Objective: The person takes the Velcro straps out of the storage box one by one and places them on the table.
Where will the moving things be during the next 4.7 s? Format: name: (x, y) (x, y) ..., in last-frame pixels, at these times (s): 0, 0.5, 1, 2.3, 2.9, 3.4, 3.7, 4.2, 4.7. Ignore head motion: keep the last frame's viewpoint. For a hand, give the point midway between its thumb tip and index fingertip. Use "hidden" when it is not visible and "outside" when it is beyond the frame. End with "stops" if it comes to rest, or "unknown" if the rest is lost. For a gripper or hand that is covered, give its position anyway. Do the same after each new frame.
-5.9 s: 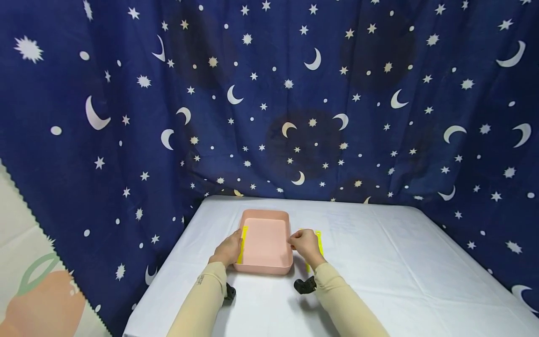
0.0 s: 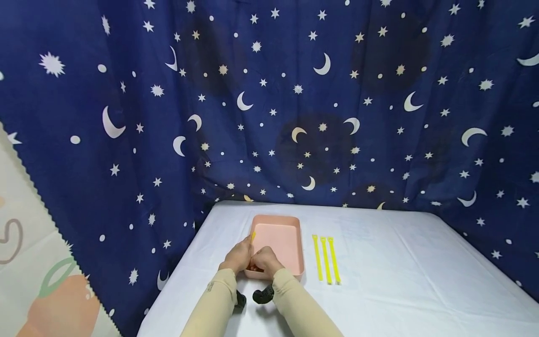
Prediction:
yellow Velcro strap: (251, 244) (252, 251) (254, 252) (261, 251) (268, 245) (275, 243) (280, 241) (294, 237) (308, 236)
right hand: (260, 268) (263, 266) (265, 262) (272, 255) (278, 247) (285, 244) (291, 243) (305, 238) (319, 237)

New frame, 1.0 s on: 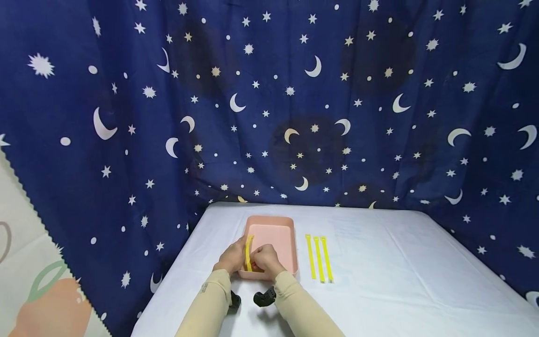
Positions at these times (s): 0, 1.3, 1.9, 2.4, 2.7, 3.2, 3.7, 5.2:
yellow Velcro strap: (248, 253) (255, 252) (262, 245) (269, 243) (274, 241) (288, 237) (302, 235) (330, 245)
right hand: (259, 262) (266, 255) (272, 247) (279, 244) (284, 243) (298, 238) (312, 236) (342, 246)

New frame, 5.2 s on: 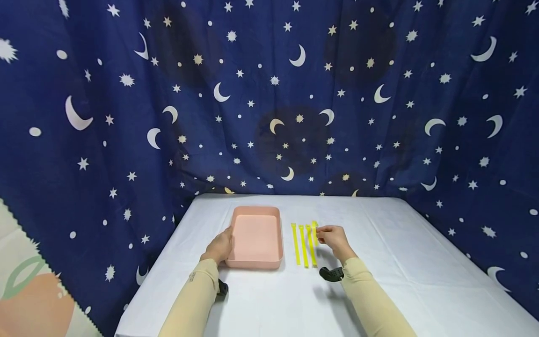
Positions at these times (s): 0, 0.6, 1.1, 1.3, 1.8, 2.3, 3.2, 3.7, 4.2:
yellow Velcro strap: (314, 233) (316, 237) (318, 240) (318, 240) (318, 242) (319, 242) (318, 243) (319, 243) hidden
right hand: (326, 233) (328, 240) (330, 245) (330, 246) (331, 250) (331, 252) (332, 255) (331, 256) unknown

